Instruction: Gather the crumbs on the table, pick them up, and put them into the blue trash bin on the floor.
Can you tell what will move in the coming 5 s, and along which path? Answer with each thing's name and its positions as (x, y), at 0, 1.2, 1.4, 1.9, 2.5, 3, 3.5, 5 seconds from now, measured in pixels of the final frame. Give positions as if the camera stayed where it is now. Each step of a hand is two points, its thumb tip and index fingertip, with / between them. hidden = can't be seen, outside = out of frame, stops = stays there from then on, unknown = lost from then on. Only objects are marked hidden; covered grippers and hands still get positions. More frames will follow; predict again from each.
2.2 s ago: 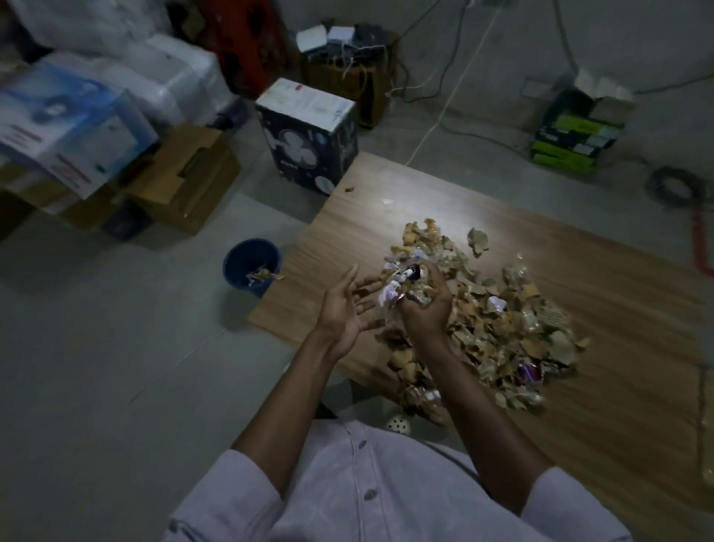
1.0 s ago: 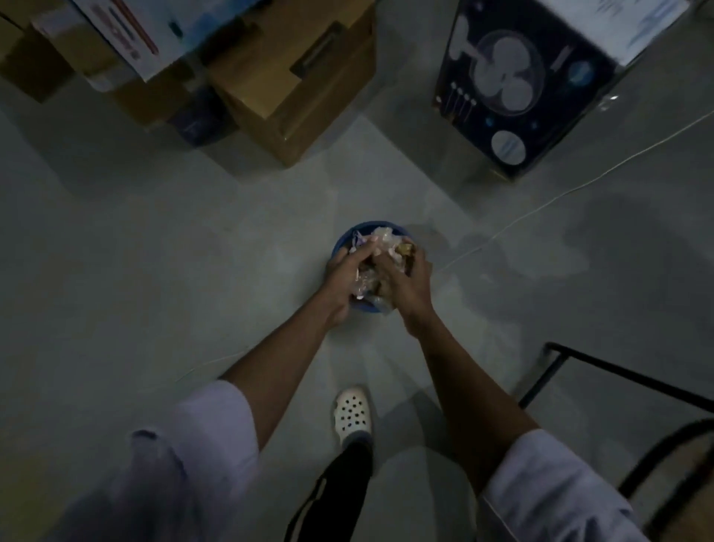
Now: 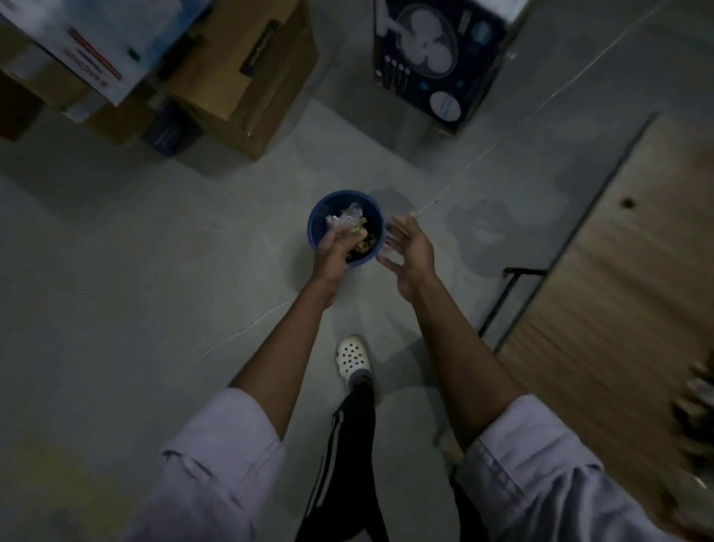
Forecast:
pile of cardboard scraps and wrappers: (697, 436) (713, 417) outside outside outside outside outside outside
left hand: (363, 236)/(359, 231) outside outside outside/(709, 521) outside outside outside outside
right hand: (405, 217)/(387, 222) outside outside outside outside outside outside outside

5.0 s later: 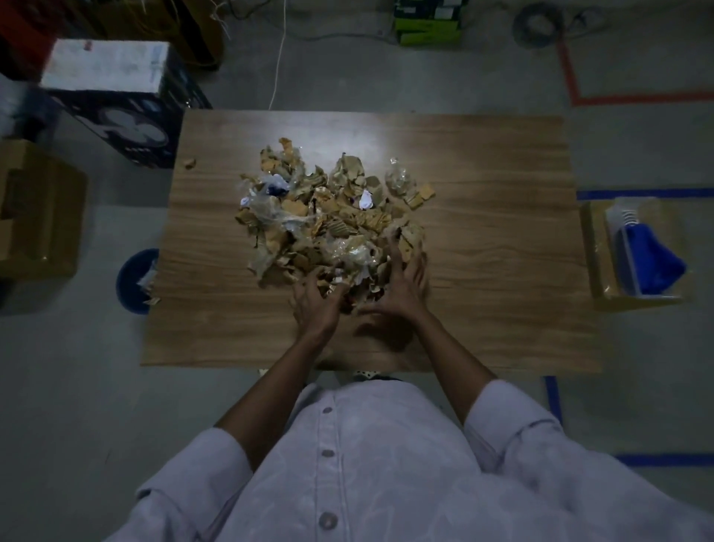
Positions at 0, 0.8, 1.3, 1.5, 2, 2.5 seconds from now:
pile of cardboard scraps and wrappers: (335, 224) (313, 217) stops
handful of clear plastic and scraps: hidden (343, 272) (360, 258) (372, 259) (385, 269) (381, 276)
left hand: (345, 281)/(322, 271) (323, 300)/(329, 306) (337, 254)/(377, 266) (332, 238)/(363, 253) (342, 253)/(359, 248) (401, 244)/(400, 256)
right hand: (351, 310)/(390, 237) (344, 286)/(355, 256) (358, 260)/(381, 248) (380, 260)/(399, 250) (396, 274)/(414, 255) (363, 284)/(394, 235)

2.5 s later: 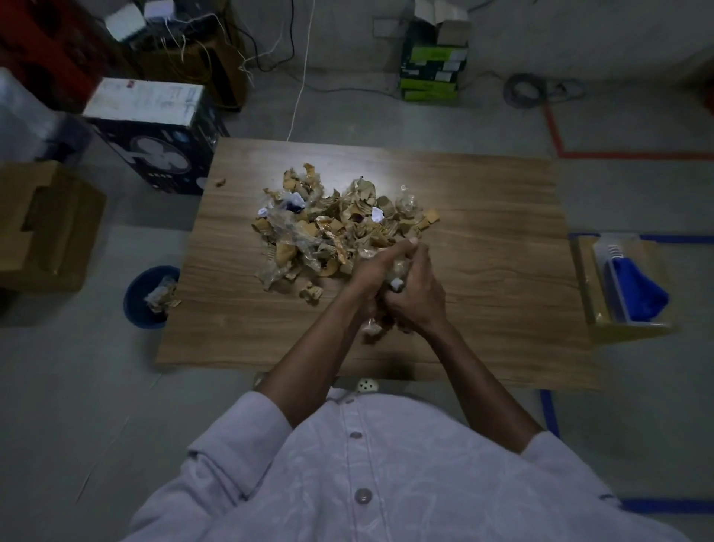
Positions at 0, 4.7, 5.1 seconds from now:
handful of clear plastic and scraps: (396, 276) (162, 299) (161, 299)
left hand: (416, 245)/(413, 259) (116, 293)/(138, 302) (81, 276)/(102, 278)
right hand: (380, 281)/(408, 242) (152, 271)/(149, 283) (127, 246)/(120, 262)

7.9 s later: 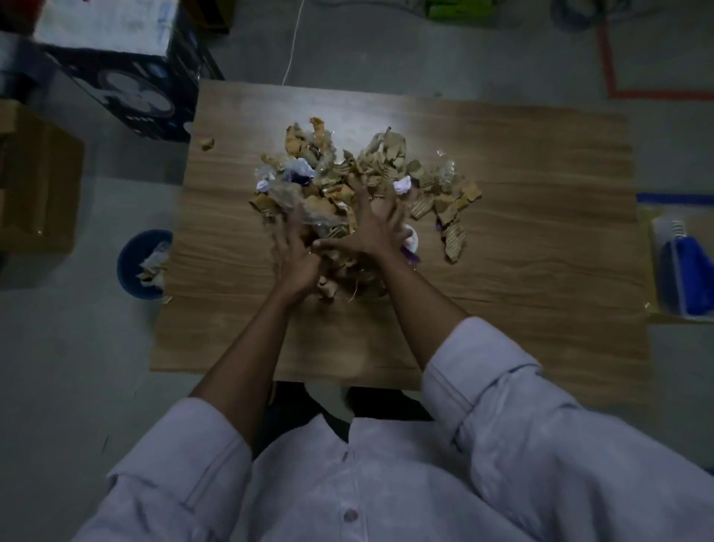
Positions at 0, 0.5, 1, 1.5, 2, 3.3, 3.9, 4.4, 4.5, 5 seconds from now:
pile of cardboard scraps and wrappers: (357, 203) (363, 178) stops
handful of brown cardboard scraps: hidden (334, 235) (357, 258) (367, 247) (373, 247) (404, 224) (338, 222) (86, 253) (42, 258) (83, 254)
left hand: (323, 253)/(294, 204) (324, 272)/(337, 253) (292, 284)/(294, 270) (401, 237)/(388, 231) (372, 220)/(367, 230) (348, 223)/(413, 226) (317, 189)/(335, 193) (72, 252)/(96, 242) (28, 264)/(53, 251) (63, 249)/(88, 247)
right hand: (315, 244)/(351, 179) (322, 268)/(333, 229) (362, 258)/(368, 247) (355, 275)/(368, 235) (344, 267)/(371, 229) (393, 202)/(418, 198) (314, 223)/(330, 200) (52, 262)/(37, 224) (12, 272)/(1, 234) (55, 254)/(80, 246)

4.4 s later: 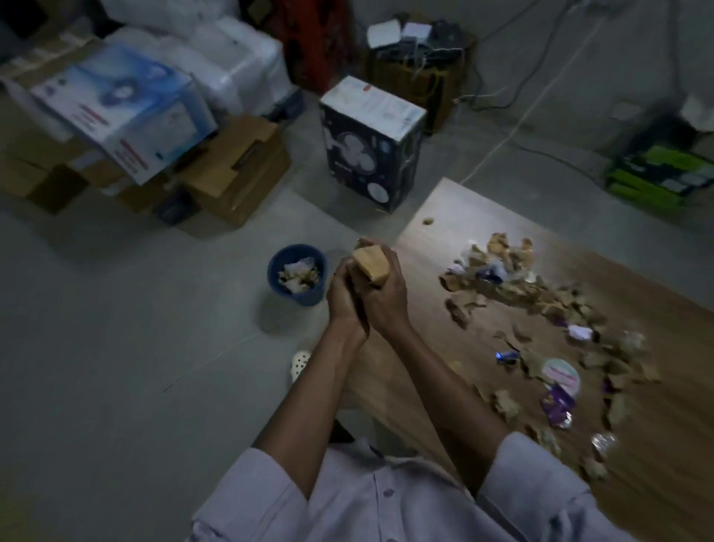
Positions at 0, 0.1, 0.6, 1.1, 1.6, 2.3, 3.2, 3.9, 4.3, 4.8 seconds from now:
pile of cardboard scraps and wrappers: (541, 313) (541, 313) (541, 313) (541, 313) (541, 313) (523, 320) (518, 307) (519, 299) (510, 302) (496, 336)
handful of brown cardboard scraps: (367, 268) (326, 254) (277, 244) (298, 270) stops
left hand: (355, 262)/(372, 263) (313, 252)/(331, 251) (268, 234)/(281, 240) (290, 268)/(279, 262) (292, 234)/(286, 226) (469, 406)/(448, 374) (472, 329)/(449, 314) (506, 300)/(481, 272) (517, 250)/(508, 233) (531, 276)/(534, 277)
right hand: (352, 265)/(362, 240) (311, 254)/(320, 229) (264, 235)/(276, 237) (287, 276)/(305, 261) (292, 241)/(302, 232) (502, 446)/(589, 441) (537, 353)/(595, 349) (576, 342)/(600, 337) (598, 291)/(617, 284) (508, 299)/(553, 270)

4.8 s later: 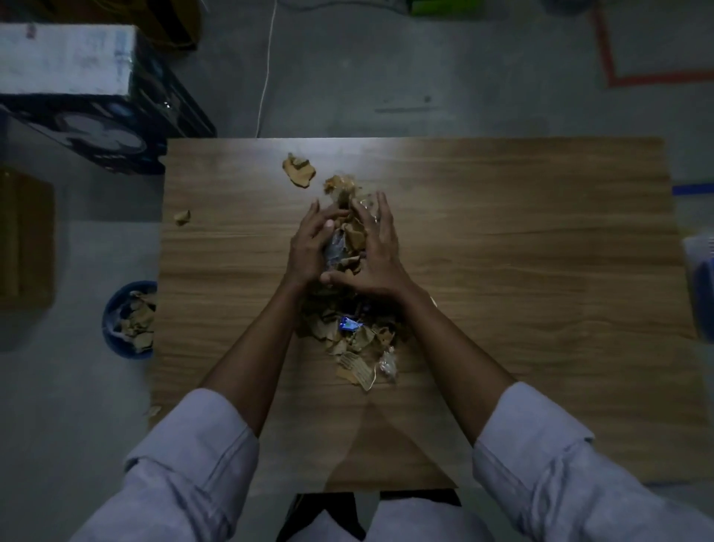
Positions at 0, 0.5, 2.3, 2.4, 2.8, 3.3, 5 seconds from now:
pile of cardboard scraps and wrappers: (351, 296) (342, 332) (304, 279) stops
handful of scraps with purple wrapper: (346, 244) (332, 254) hidden (318, 310) (344, 313) (338, 305) outside
left hand: (336, 225)/(345, 217) (320, 242)/(319, 220) unknown
right hand: (322, 275)/(356, 201) (322, 250)/(323, 232) unknown

